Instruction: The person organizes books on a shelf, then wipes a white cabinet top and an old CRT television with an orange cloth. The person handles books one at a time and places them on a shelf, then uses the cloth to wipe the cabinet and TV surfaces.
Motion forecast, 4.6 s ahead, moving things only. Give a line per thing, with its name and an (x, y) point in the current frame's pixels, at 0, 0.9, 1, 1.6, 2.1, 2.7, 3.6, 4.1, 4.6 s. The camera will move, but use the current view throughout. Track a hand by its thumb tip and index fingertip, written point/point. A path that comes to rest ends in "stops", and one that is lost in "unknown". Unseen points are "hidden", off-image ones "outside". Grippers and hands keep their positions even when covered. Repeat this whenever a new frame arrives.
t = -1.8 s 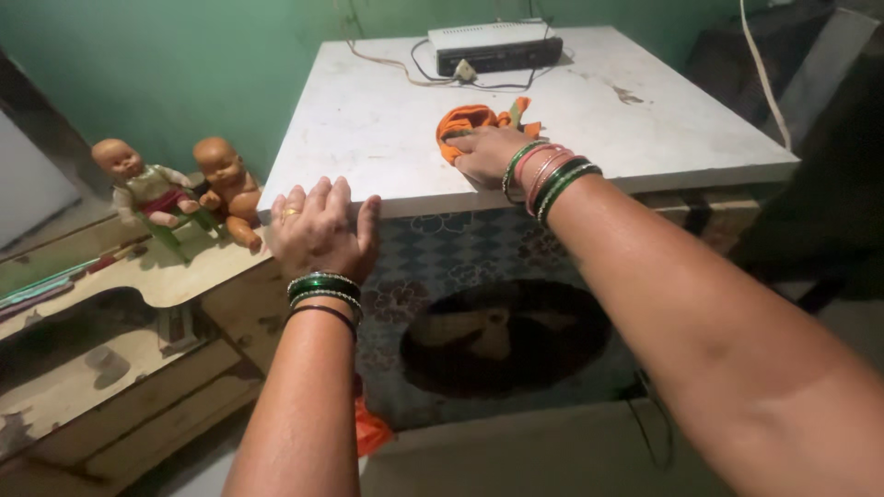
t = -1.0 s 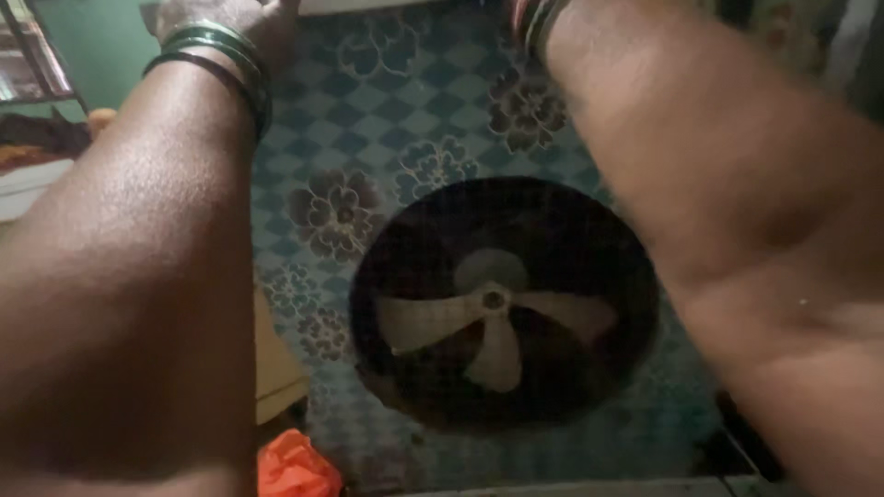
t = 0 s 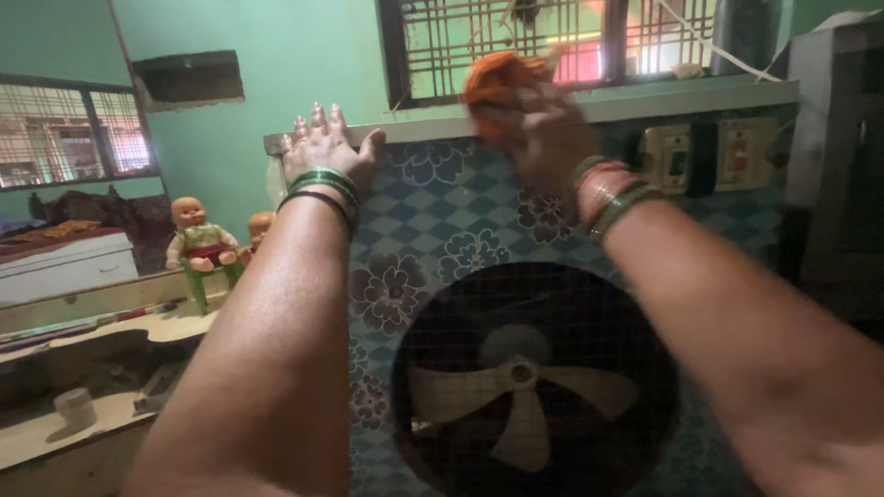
orange cloth with green stripe: (503, 91) (597, 131) (573, 133) (551, 66) (466, 97) (519, 89) (553, 77) hidden hidden
left hand: (376, 132)/(330, 104) (420, 187)/(346, 113) (419, 192)/(348, 112) (381, 182)/(356, 110) (385, 181)/(364, 111) (391, 189)/(360, 113) (446, 161)/(408, 87) (447, 171)/(425, 109) (395, 177)/(388, 161)
right hand: (505, 132)/(477, 113) (528, 158)/(533, 134) (496, 167)/(497, 163) (551, 111)/(536, 88) (458, 139)/(445, 120) (538, 136)/(523, 107) (576, 115)/(557, 85) (576, 124)/(569, 124) (529, 141)/(526, 175)

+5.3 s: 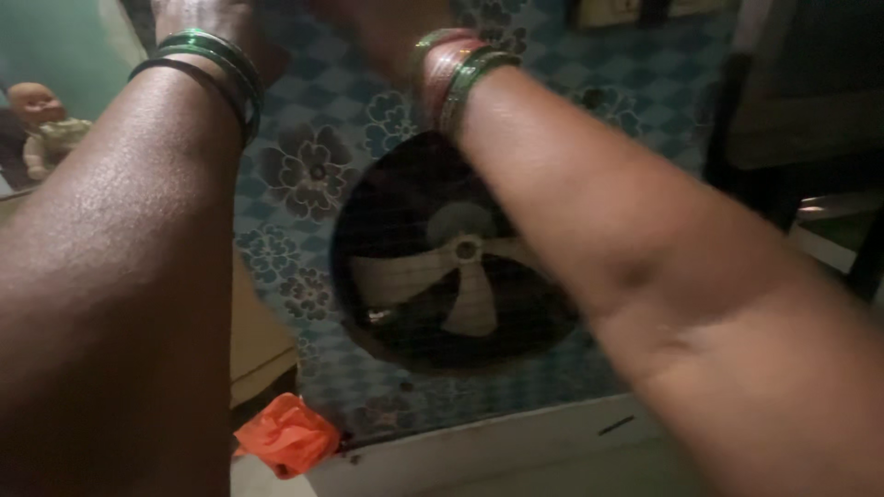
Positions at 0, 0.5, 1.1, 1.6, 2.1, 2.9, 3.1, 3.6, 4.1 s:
orange cloth with green stripe: hidden hidden hidden (231, 137) (226, 208) (283, 142) (316, 137) (513, 99) (292, 106)
right hand: (338, 7)/(347, 8) (327, 2)/outside outside (276, 218)/(250, 195) (285, 175)/(293, 162) (299, 121)/(304, 110) (327, 118)/(324, 102) (522, 95)/(526, 68) (321, 135)/(307, 107)

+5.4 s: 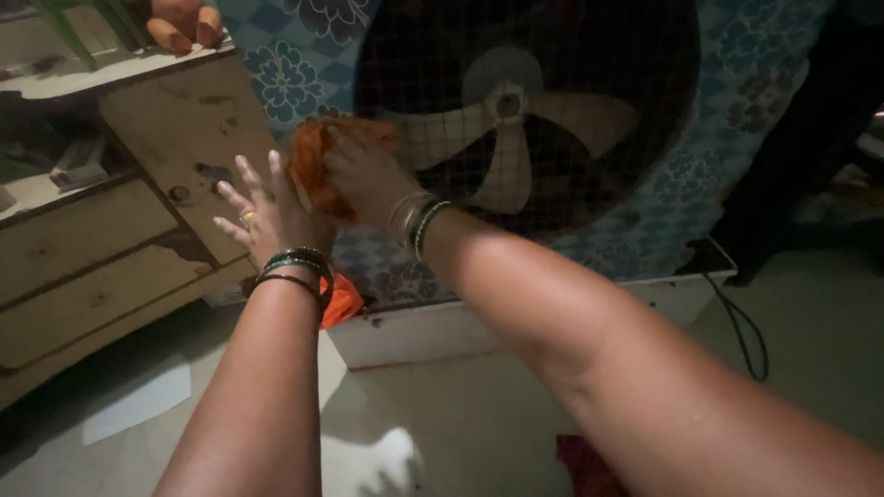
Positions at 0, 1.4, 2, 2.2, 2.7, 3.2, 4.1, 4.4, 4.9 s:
orange cloth with green stripe: (329, 159) (497, 18) (654, 68) (650, 118) (679, 84) (716, 123) (420, 134) (331, 138) (342, 188)
left hand: (315, 201)/(271, 149) (408, 102)/(360, 11) (541, 117)/(537, 42) (533, 163)/(527, 86) (536, 147)/(535, 64) (523, 145)/(497, 87) (371, 246)/(319, 201) (349, 276)/(312, 233) (358, 315)/(316, 264)
right hand: (337, 211)/(327, 169) outside/(529, 8) (669, 77)/(672, 47) (658, 136)/(662, 99) (720, 72)/(705, 60) (703, 117)/(723, 106) unknown

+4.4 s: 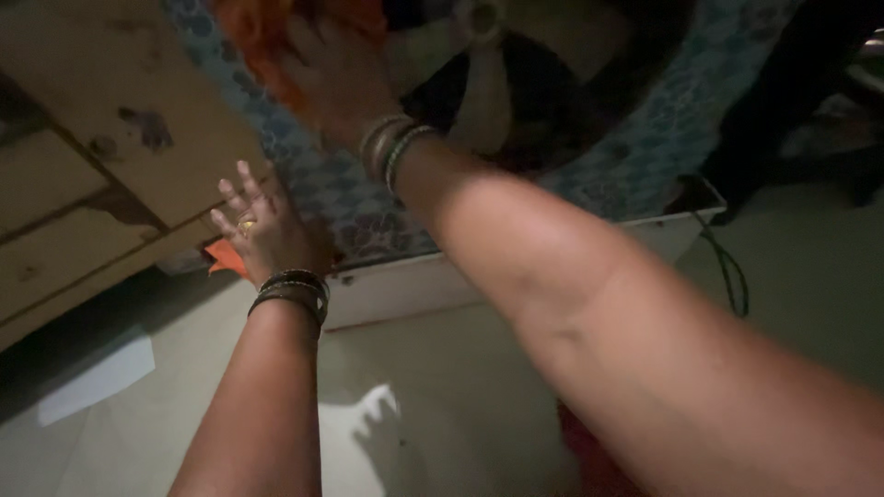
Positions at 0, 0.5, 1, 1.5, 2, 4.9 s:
orange cloth with green stripe: (276, 44) (295, 109) (307, 157) (461, 240) (574, 249) hidden
left hand: (316, 216)/(267, 166) (330, 259)/(277, 203) (301, 263)/(258, 207) (392, 269)/(372, 217) (403, 226)/(376, 173) unknown
right hand: (303, 78)/(287, 49) (295, 165)/(282, 143) (309, 209)/(299, 189) (471, 277)/(455, 256) (560, 254)/(581, 253) unknown

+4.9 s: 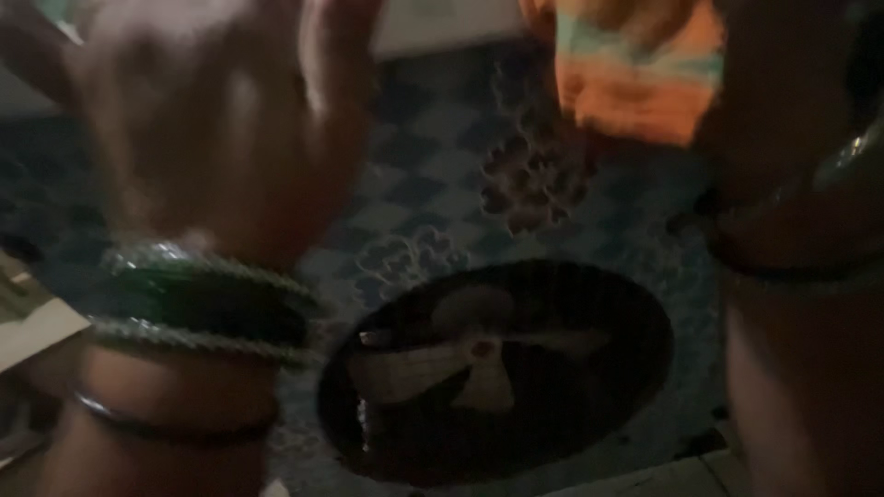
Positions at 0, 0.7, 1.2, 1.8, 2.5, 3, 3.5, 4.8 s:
left hand: (347, 13)/(290, 63) (462, 1)/(381, 37) outside unknown

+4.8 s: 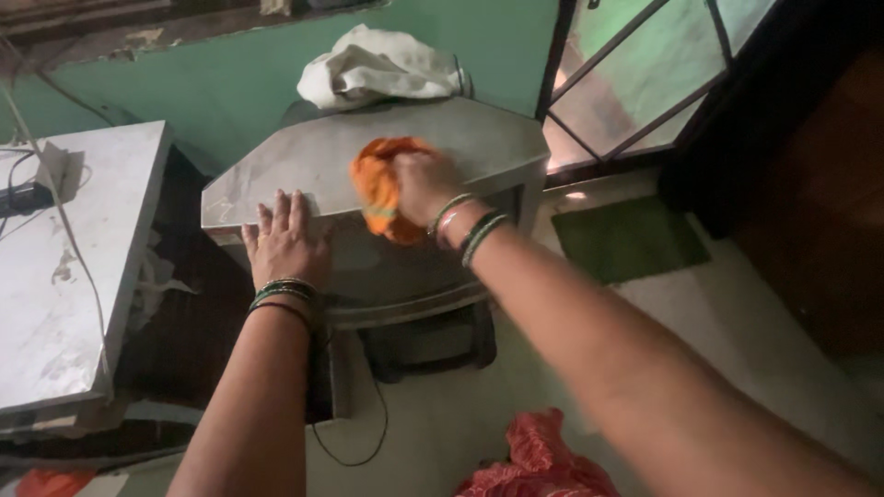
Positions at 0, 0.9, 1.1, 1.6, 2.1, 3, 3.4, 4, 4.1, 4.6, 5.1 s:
orange cloth with green stripe: (387, 186) (326, 184) (422, 143) (367, 168) (461, 134) (434, 157) (413, 146) (310, 151) (354, 140) (390, 160) (332, 183)
left hand: (331, 225)/(293, 192) (327, 234)/(302, 193) (319, 240)/(292, 194) (310, 239)/(286, 200) (304, 247)/(286, 203) (272, 239)/(258, 203) (255, 225)/(227, 188) (252, 230)/(240, 184) (256, 228)/(241, 182) (266, 234)/(236, 176) (255, 223)/(238, 171)
right hand: (395, 182)/(395, 174) (339, 184)/(345, 180) (414, 147)/(427, 151) (366, 179)/(378, 162) (447, 135)/(461, 144) (434, 146)/(427, 137) (393, 146)/(402, 139) (317, 145)/(317, 134) (368, 125)/(362, 115) (375, 173)/(393, 153) (338, 203)/(336, 177)

